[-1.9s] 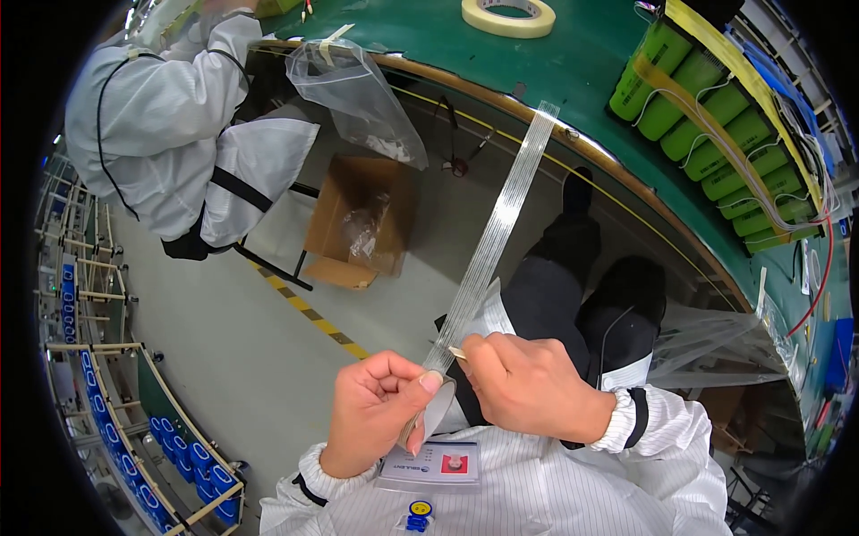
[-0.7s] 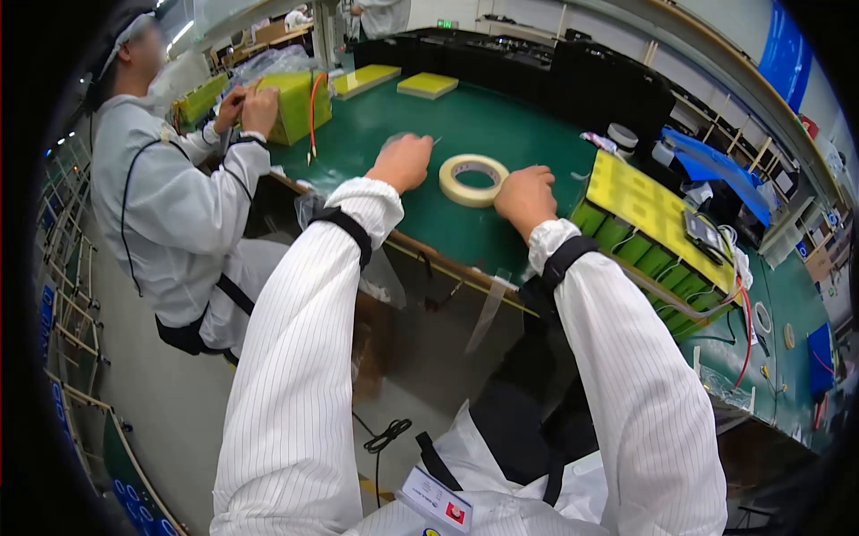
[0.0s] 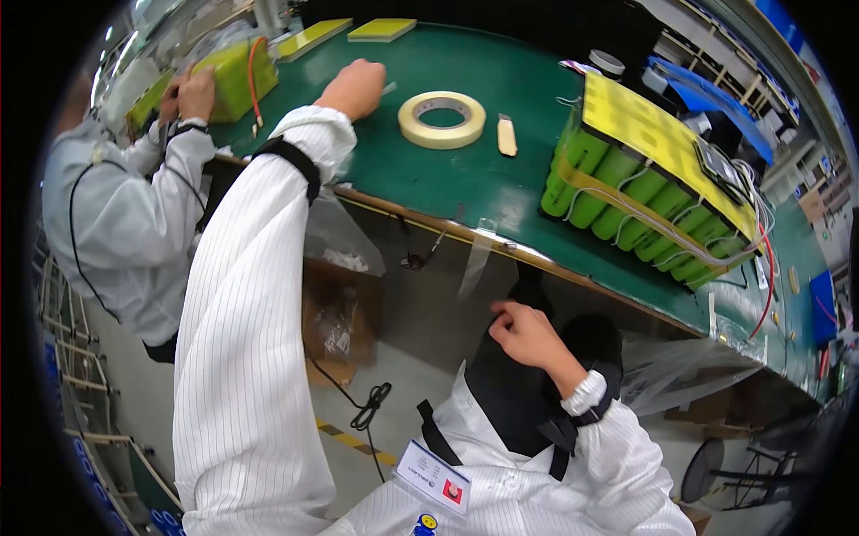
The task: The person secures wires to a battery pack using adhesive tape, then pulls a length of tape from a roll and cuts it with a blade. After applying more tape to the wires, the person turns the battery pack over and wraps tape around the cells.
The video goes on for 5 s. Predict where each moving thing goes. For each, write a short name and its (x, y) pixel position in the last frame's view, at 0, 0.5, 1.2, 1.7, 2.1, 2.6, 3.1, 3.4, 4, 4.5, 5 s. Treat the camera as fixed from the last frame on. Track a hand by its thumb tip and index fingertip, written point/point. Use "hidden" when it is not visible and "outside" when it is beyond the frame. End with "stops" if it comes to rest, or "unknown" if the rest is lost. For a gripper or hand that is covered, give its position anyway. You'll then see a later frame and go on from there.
thin roll of clear filament tape: (384, 91) (378, 95) (355, 100) stops
strip of clear filament tape: (475, 263) (475, 263) (475, 263) (484, 316) (492, 329) (519, 337) (589, 298) (526, 159) (491, 152) (368, 27) (629, 329)
left hand: (372, 90)/(373, 89) (371, 95)/(371, 71) (477, 290)/(465, 253) (482, 292)/(491, 280) (476, 288)/(486, 276) (489, 277)/(502, 273) (458, 211)/(465, 244) (469, 236)/(475, 215) (470, 250)/(476, 222) (389, 214)/(463, 206) (404, 280)/(498, 258)
right hand: (492, 334)/(492, 311) (457, 316)/(463, 287) (505, 345)/(505, 336) (511, 385)/(483, 341) (517, 411)/(496, 413) (537, 424)/(527, 429) (627, 348)/(583, 367) (588, 70)/(547, 78) (491, 40)/(482, 32) outside/(462, 51) (772, 347)/(762, 374)

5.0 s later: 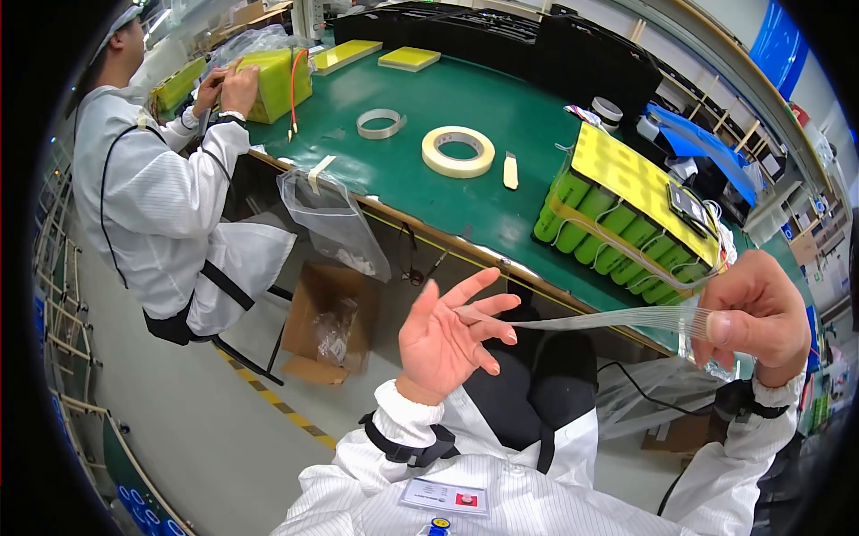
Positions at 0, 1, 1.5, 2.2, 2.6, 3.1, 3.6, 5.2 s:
strip of clear filament tape: (591, 320) (611, 308) (588, 279) (582, 259) (587, 261) (594, 266) (599, 257) (606, 259)
left hand: (412, 281)/(491, 269) (523, 264)/(529, 259) (527, 245)/(529, 242) (544, 231)/(541, 226) (538, 228)/(532, 226) (533, 235)/(529, 233) (544, 214)/(539, 214) (543, 221)/(534, 220)
right hand: (706, 330)/(707, 360) (691, 366)/(693, 382) (680, 368)/(678, 388) (662, 393)/(665, 413) (672, 385)/(669, 388) (678, 366)/(676, 379) (672, 363)/(674, 377) (676, 352)/(681, 364)

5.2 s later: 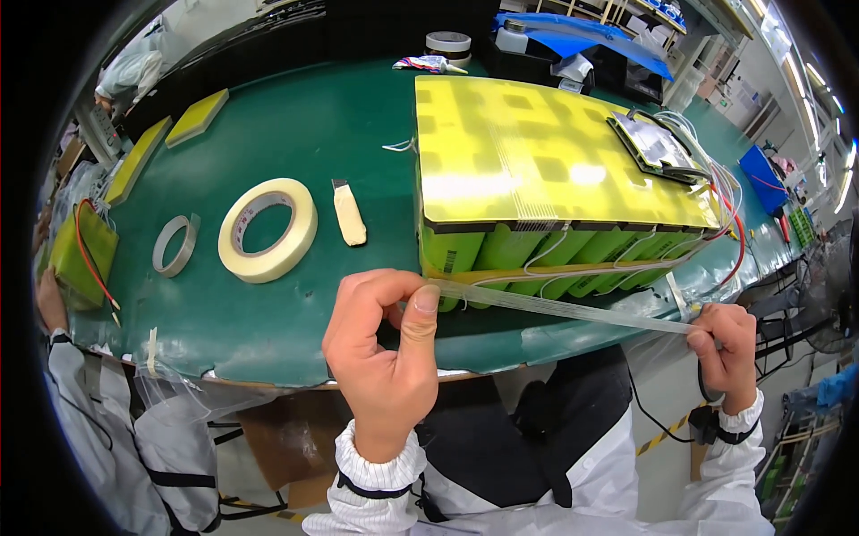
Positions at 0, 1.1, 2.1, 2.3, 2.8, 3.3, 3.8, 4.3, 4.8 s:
strip of clear filament tape: (566, 310) (591, 314) (592, 295) (591, 298) (584, 299) (602, 307) (581, 313) (557, 294) (549, 287)
left hand: (432, 289)/(419, 292) (380, 321)/(376, 326) (398, 396)/(401, 413) (401, 397)/(403, 412) (418, 423)/(409, 420) (438, 410)/(420, 413) (457, 339)/(442, 340) (427, 292)/(411, 298) (417, 286)/(402, 294)
right hand: (687, 335)/(696, 341) (679, 307)/(683, 310) (676, 270)/(655, 272) (674, 267)/(654, 269) (660, 268)/(650, 265) (679, 282)/(665, 278) (684, 291)/(686, 288) (674, 301)/(676, 303) (678, 294)/(678, 296)

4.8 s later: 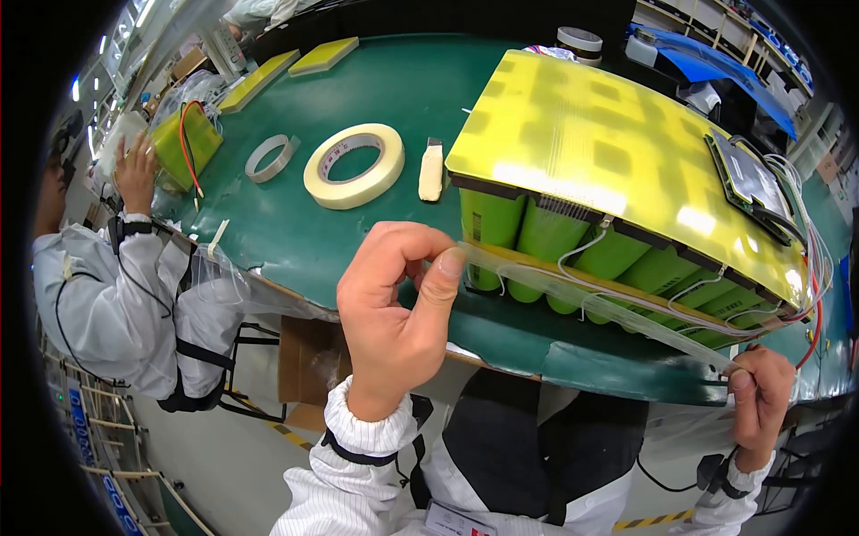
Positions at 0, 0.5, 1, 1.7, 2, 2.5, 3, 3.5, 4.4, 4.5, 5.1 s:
strip of clear filament tape: (599, 306) (600, 303) (602, 301) (609, 295) (608, 292) (614, 299) (624, 299) (608, 295) (632, 297) (625, 297) (655, 303)
left hand: (459, 251)/(445, 254) (458, 247)/(446, 249) (463, 246)/(448, 249) (482, 254)/(412, 189) (542, 275)/(385, 138) (537, 273)/(361, 161) (573, 278)/(393, 181) (604, 322)/(587, 308) (636, 399)/(660, 322) (637, 395)/(666, 319) (667, 331)/(690, 271)
right hand: (733, 374)/(733, 377) (733, 370)/(734, 375) (734, 370)/(736, 373) (738, 363)/(739, 364) (737, 355)/(738, 359) (731, 350)/(735, 359) (728, 348)/(733, 355) (720, 347)/(729, 356) (716, 344)/(723, 351) (715, 344)/(723, 350) (711, 358)/(720, 360)

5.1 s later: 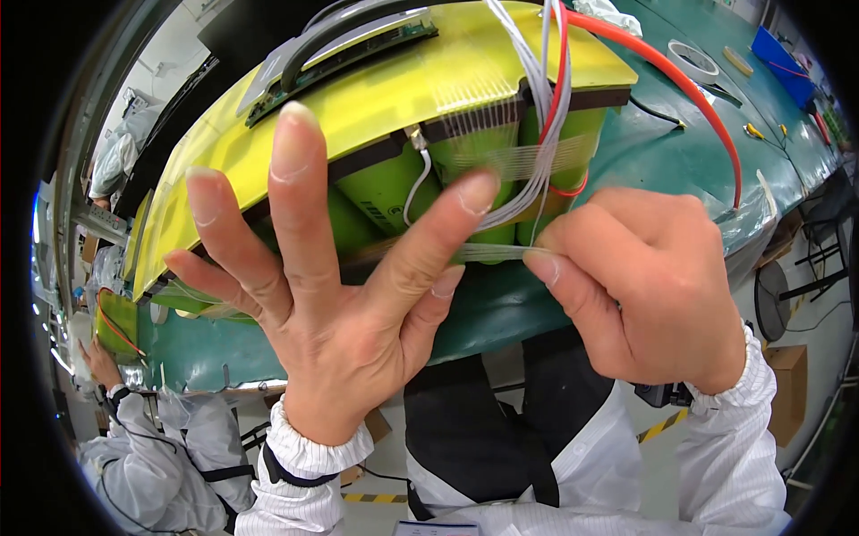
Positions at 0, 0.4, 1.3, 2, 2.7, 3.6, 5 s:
strip of clear filament tape: (376, 256) (347, 264) (394, 251) (416, 245) (363, 267) (383, 282) (398, 263)
left hand: (441, 267)/(414, 184) (434, 250)/(413, 213) (439, 241)/(359, 199) (440, 260)/(349, 220) (363, 359)/(270, 299) (453, 350)/(336, 273) (448, 358)/(325, 276)
right hand: (550, 257)/(567, 252) (552, 238)/(561, 236) (554, 255)/(573, 208) (529, 277)/(553, 262) (545, 260)/(565, 256) (557, 288)/(593, 285) (535, 233)/(558, 234)

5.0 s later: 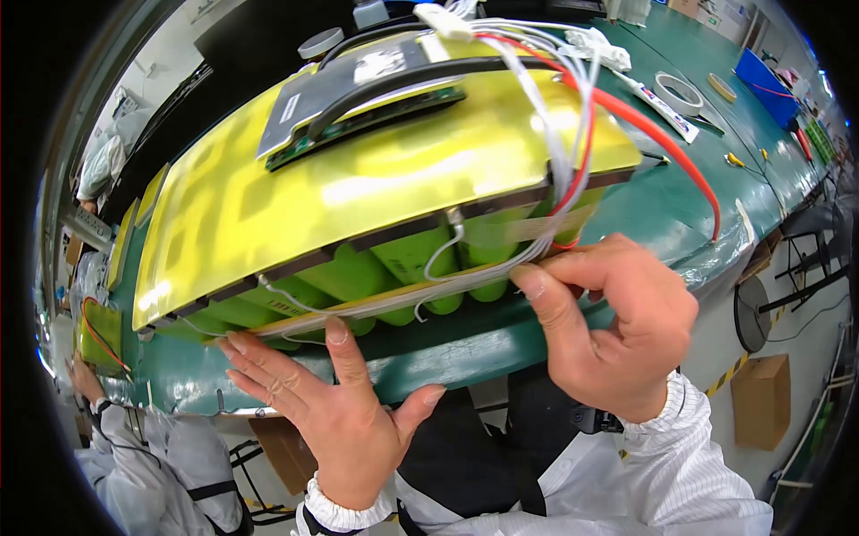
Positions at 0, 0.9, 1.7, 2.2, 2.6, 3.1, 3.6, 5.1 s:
thin roll of clear filament tape: (145, 323) (145, 323) (145, 323) (145, 323) (145, 323) (145, 323) (145, 323) (254, 455)
strip of clear filament tape: (396, 299) (379, 293) (394, 288) (378, 295) (345, 296) stops
left hand: (443, 387)/(329, 313) (416, 363)/(340, 296) (440, 255)/(232, 117) (445, 263)/(212, 133) (188, 403)/(113, 413) (174, 369)/(163, 350) (142, 349)/(138, 335) (231, 444)/(248, 451)
right hand: (527, 275)/(549, 277) (513, 265)/(582, 281) (534, 262)/(596, 280) (538, 270)/(597, 282) (610, 275)/(633, 290) (489, 444)/(531, 437) (394, 452)/(404, 452) (234, 378)/(242, 371)

